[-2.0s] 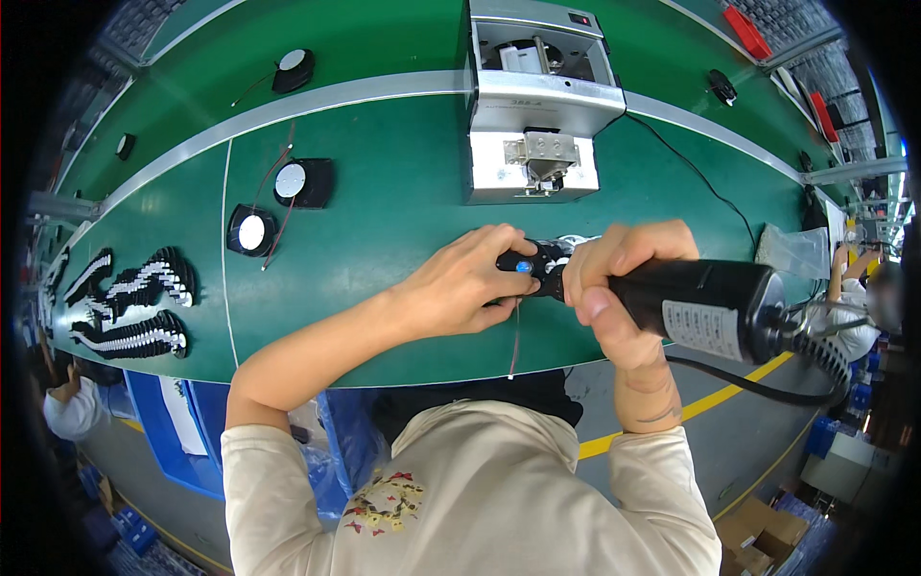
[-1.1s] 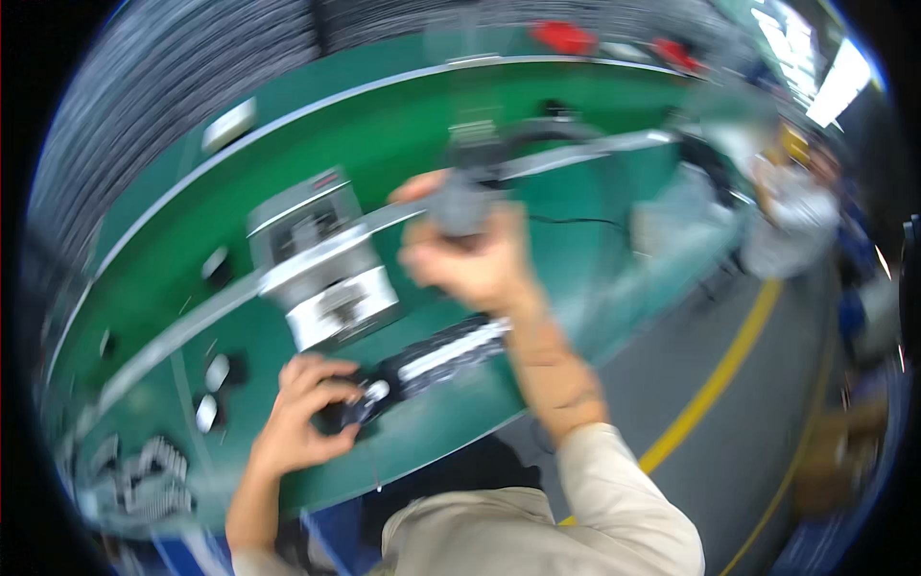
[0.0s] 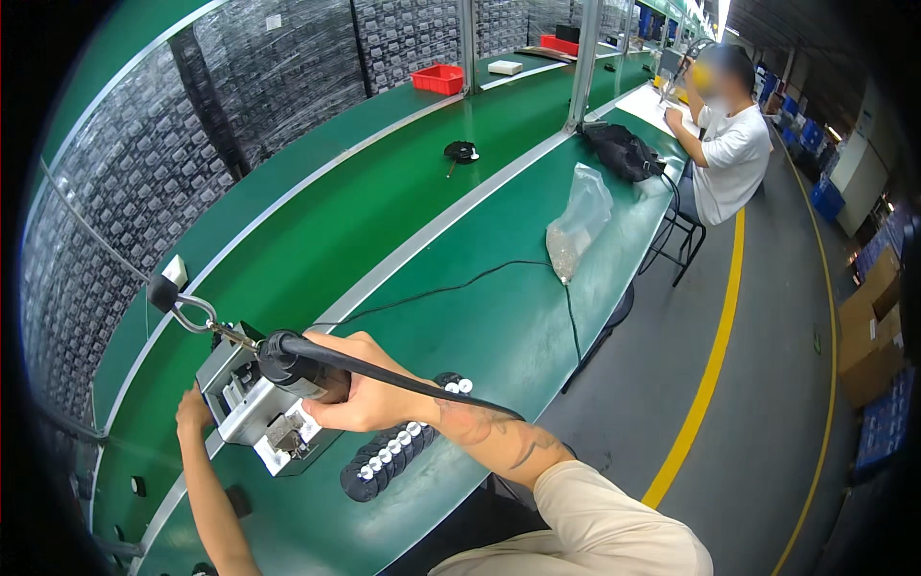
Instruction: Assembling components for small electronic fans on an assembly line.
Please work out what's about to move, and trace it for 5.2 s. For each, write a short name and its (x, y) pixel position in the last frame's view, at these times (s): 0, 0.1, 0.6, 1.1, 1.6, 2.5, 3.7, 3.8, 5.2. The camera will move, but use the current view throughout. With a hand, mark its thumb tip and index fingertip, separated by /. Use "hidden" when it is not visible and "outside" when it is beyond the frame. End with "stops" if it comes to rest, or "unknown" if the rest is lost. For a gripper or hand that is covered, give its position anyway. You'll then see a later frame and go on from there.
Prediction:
black electric screwdriver: (305, 369) (307, 367) (363, 329) (345, 352) (331, 352) (343, 354) (334, 398) (334, 400) (231, 399)
small black fan with wire: hidden hidden (191, 452) (300, 494) (338, 494) (369, 486) (384, 470) stops
left hand: (211, 403)/(199, 373) (210, 403)/(202, 379) (176, 463)/(192, 439) (275, 515)/(277, 510) (347, 518)/(336, 509) (369, 505)/(372, 489) (394, 493)/(379, 482) (393, 492)/(379, 481) (380, 500)/(374, 488)
right hand: (315, 403)/(299, 366) (313, 405)/(301, 371) (339, 377)/(317, 340) (324, 389)/(301, 344) (318, 393)/(291, 359) (327, 399)/(304, 357) (332, 427)/(306, 361) (330, 430)/(306, 363) (229, 414)/(213, 382)

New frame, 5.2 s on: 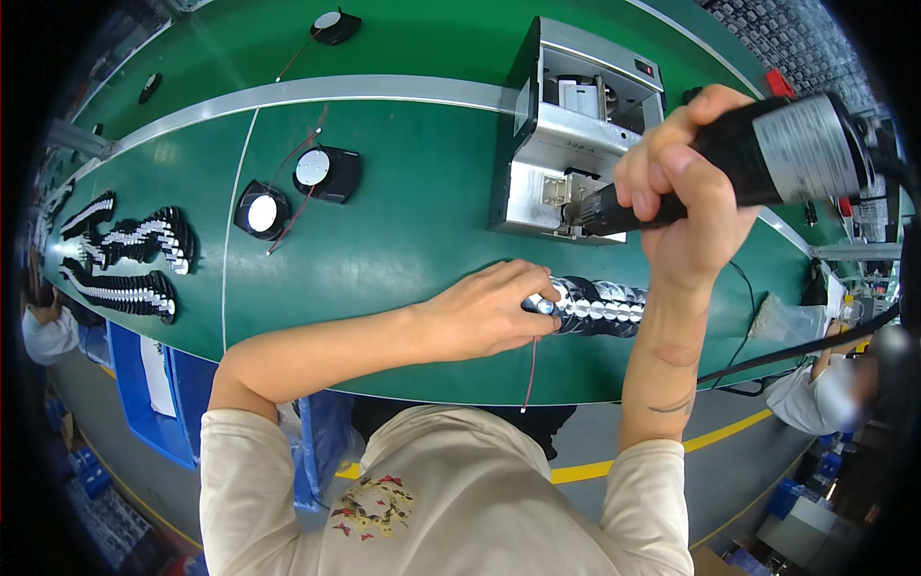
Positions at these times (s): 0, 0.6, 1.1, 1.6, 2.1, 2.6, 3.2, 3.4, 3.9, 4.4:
black electric screwdriver: (727, 166) (698, 294) (705, 299) (727, 183) (705, 332) (673, 376) (806, 354) (790, 304) (781, 279) hidden
small black fan with wire: (541, 304) (552, 308) (552, 304) (551, 306) (556, 305) (558, 307) (497, 314) (402, 76) (409, 45) (415, 25)
small black fan with wire: (335, 26) (335, 26) (335, 26) (335, 26) (335, 26) (335, 26) (335, 26) (335, 26) (335, 26) (524, 51)
left hand: (532, 338)/(552, 327) (534, 336)/(550, 326) (534, 336)/(551, 327) (535, 340)/(554, 328) (536, 338)/(555, 325) (527, 341)/(552, 329) (473, 336)/(527, 295) (392, 110)/(412, 60) (446, 19)/outside (505, 69)/(524, 43)
right hand: (681, 154)/(692, 97) (665, 295)/(699, 231) (666, 301)/(712, 227) (695, 172)/(710, 99) (677, 337)/(726, 274) (619, 366)/(669, 338) (797, 356)/(844, 276) (780, 295)/(804, 238) (757, 263)/(785, 226) (736, 255)/(763, 217)

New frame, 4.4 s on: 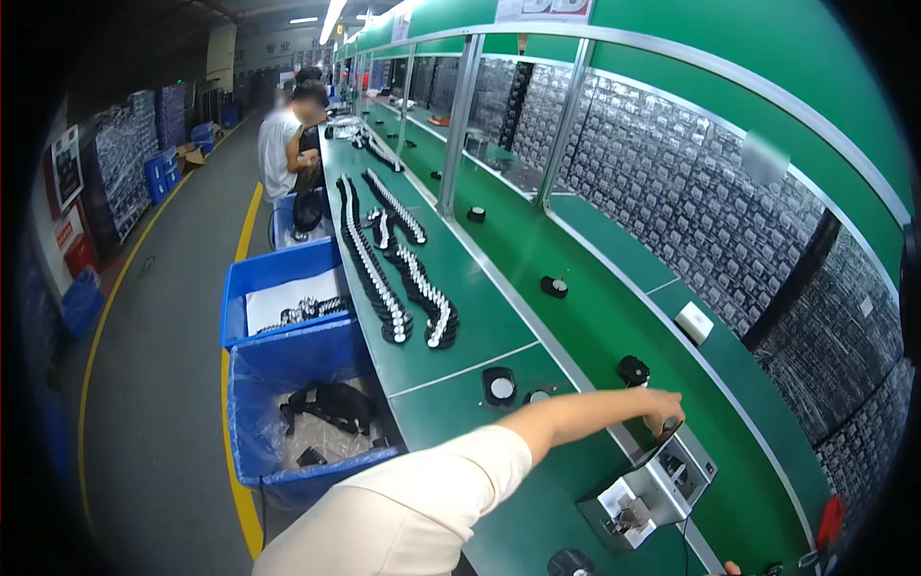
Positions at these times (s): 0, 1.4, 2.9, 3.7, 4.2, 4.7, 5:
black electric screwdriver: hidden outside outside outside (690, 574) outside outside
small black fan with wire: (669, 426) (611, 452) stops
small black fan with wire: (554, 287) (554, 287) (554, 287) (640, 318) (529, 479) (523, 506) (569, 529)
small black fan with wire: (499, 386) (499, 386) (561, 400) stops
left hand: (651, 434)/(672, 425) (576, 441)/(632, 425) (557, 394)/(595, 355) (629, 318)/(631, 306) (538, 450)/(538, 447) (528, 506)/(539, 497) (535, 533)/(549, 526)
right hand: outside/(730, 562) outside/(704, 559) outside/(716, 558) outside/(693, 572) (666, 564)/(690, 544) (705, 570)/(727, 549) (690, 563)/(713, 544)

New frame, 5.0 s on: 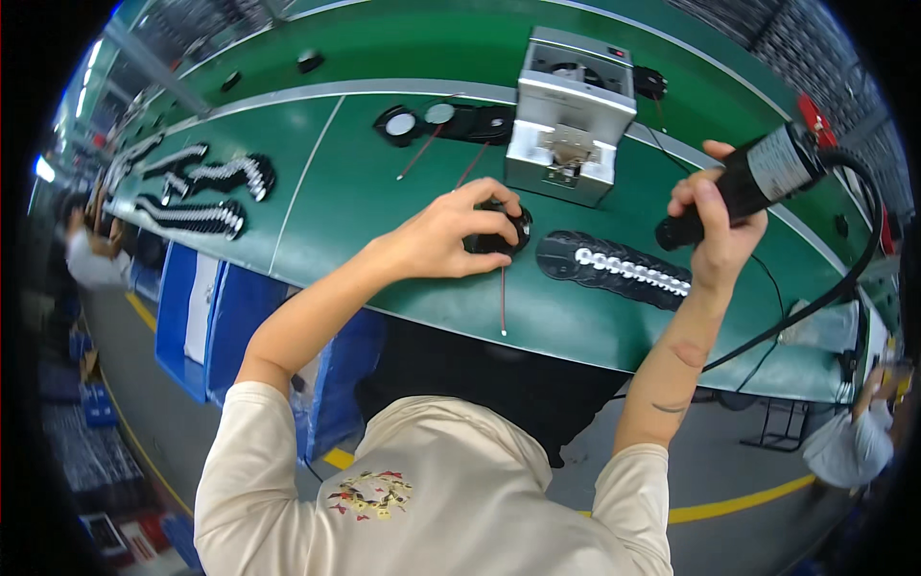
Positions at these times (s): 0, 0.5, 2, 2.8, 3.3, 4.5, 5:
black electric screwdriver: (741, 184) (740, 184) (666, 66) (658, 159) (645, 165) (629, 106) (613, 186)
small black fan with wire: (499, 229) (560, 241) (547, 229) (549, 237) (554, 246) (536, 244) (546, 249)
left hand: (500, 261)/(504, 242) (554, 283)/(571, 267) (549, 286)/(554, 272) (549, 287)/(559, 273) (549, 293)/(559, 279) (531, 281)/(546, 271) (530, 280)/(545, 272)
right hand: (698, 177)/(706, 143) (692, 179)/(701, 145) (627, 58)/(641, 23) (642, 170)/(657, 108) (610, 173)/(640, 138) (618, 114)/(620, 58) (590, 208)/(619, 155)

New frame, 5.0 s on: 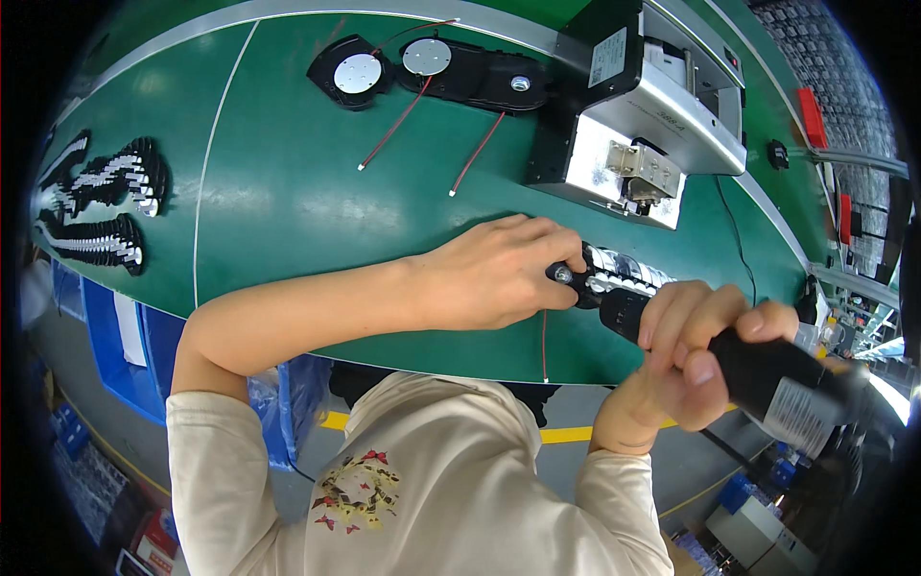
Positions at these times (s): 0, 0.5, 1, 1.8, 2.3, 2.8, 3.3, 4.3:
black electric screwdriver: (734, 360) (746, 355) (805, 350) (808, 367) (811, 373) (809, 371) (811, 367) (815, 203)
small black fan with wire: (567, 275) (557, 264) outside outside outside stops
small black fan with wire: hidden hidden hidden hidden (528, 294) (579, 279) (582, 277) (573, 277)
left hand: (542, 306)/(561, 300) (536, 303)/(566, 294) outside outside (475, 305)/(526, 277) (535, 293)/(577, 291) (543, 303)/(571, 295) (549, 310)/(570, 302)
right hand: (695, 361)/(755, 318) (713, 375)/(792, 306) (793, 357)/(842, 284) (788, 359)/(836, 302) (787, 366)/(840, 300) (781, 366)/(844, 298) (782, 360)/(842, 293) (786, 167)/(813, 112)

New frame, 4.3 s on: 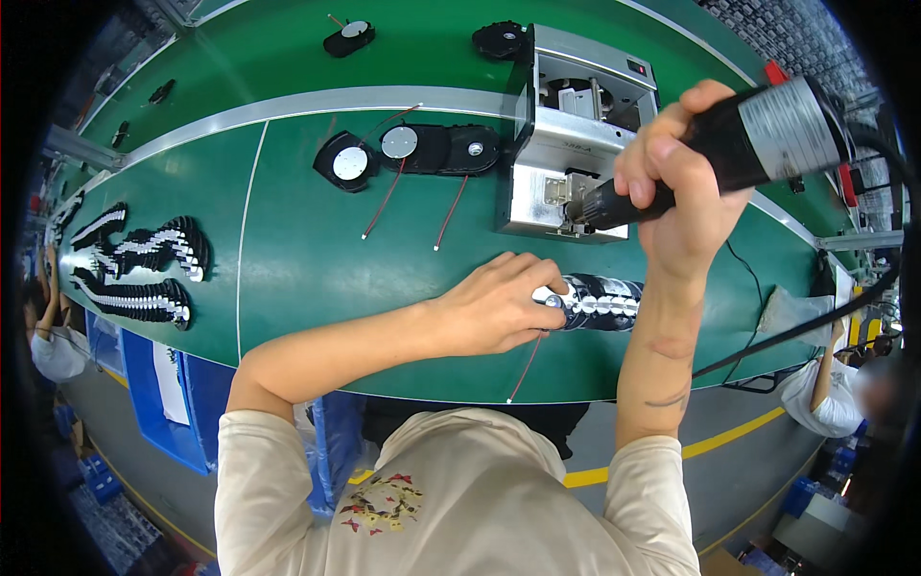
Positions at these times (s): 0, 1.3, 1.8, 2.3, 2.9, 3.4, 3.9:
black electric screwdriver: (712, 156) (680, 310) (726, 183) (704, 321) (671, 349) (763, 329) (798, 293)
small black fan with wire: (548, 300) (558, 301) (555, 298) (558, 298) (557, 300) (549, 292) (414, 109)
left hand: (539, 335)/(554, 324) (539, 338)/(557, 326) (541, 335)/(557, 324) (539, 333)/(558, 323) (534, 335)/(556, 323) (534, 335)/(550, 323) (391, 165)/(420, 106)
right hand: (666, 138)/(685, 75) (610, 295)/(660, 259) (699, 158)/(722, 83) (687, 312)/(715, 242) (618, 338)/(675, 309) (785, 350)/(843, 264) (775, 287)/(808, 233)

